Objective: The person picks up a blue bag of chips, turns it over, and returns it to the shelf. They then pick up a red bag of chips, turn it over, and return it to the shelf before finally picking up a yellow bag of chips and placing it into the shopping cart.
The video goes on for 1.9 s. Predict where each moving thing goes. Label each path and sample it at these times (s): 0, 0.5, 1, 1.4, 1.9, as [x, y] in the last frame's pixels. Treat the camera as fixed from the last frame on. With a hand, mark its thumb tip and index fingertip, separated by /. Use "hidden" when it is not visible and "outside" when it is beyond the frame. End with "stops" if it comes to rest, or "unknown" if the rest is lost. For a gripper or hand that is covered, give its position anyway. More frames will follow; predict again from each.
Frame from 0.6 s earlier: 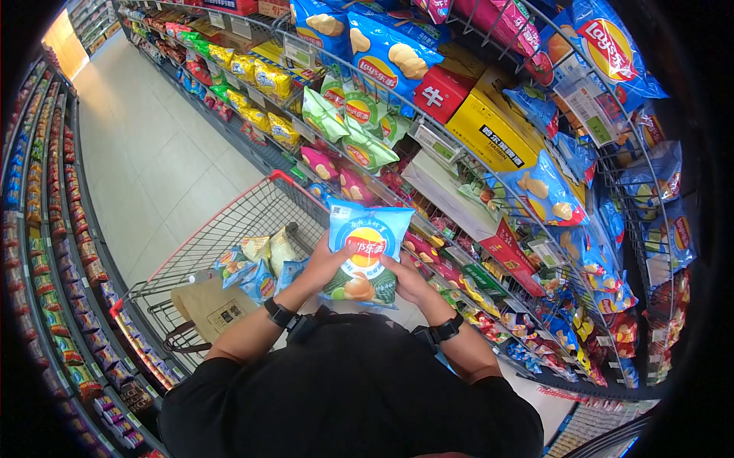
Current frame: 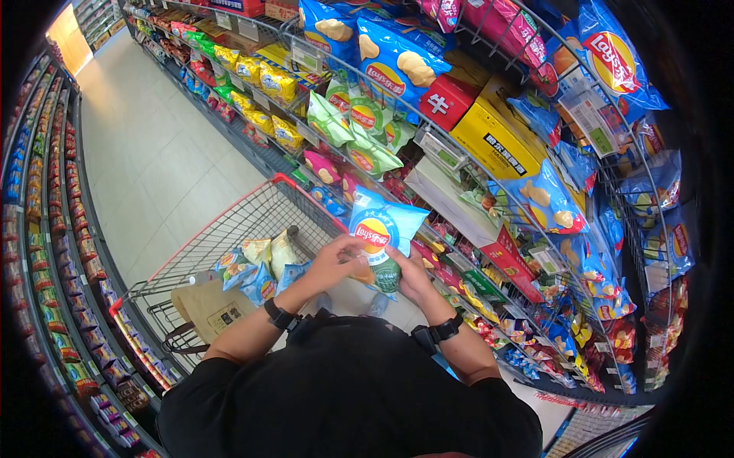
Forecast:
light blue Lay's chip bag: [381, 242] [353, 233] [371, 257] [363, 247] [360, 248]
left hand: [361, 262]/[361, 244] [352, 246]/[343, 222] [360, 266]/[360, 241] [349, 241]/[350, 235] [346, 249]/[345, 239]
right hand: [388, 250]/[386, 238] [374, 262]/[380, 234] [387, 255]/[387, 238] [377, 258]/[372, 252] [377, 253]/[367, 251]

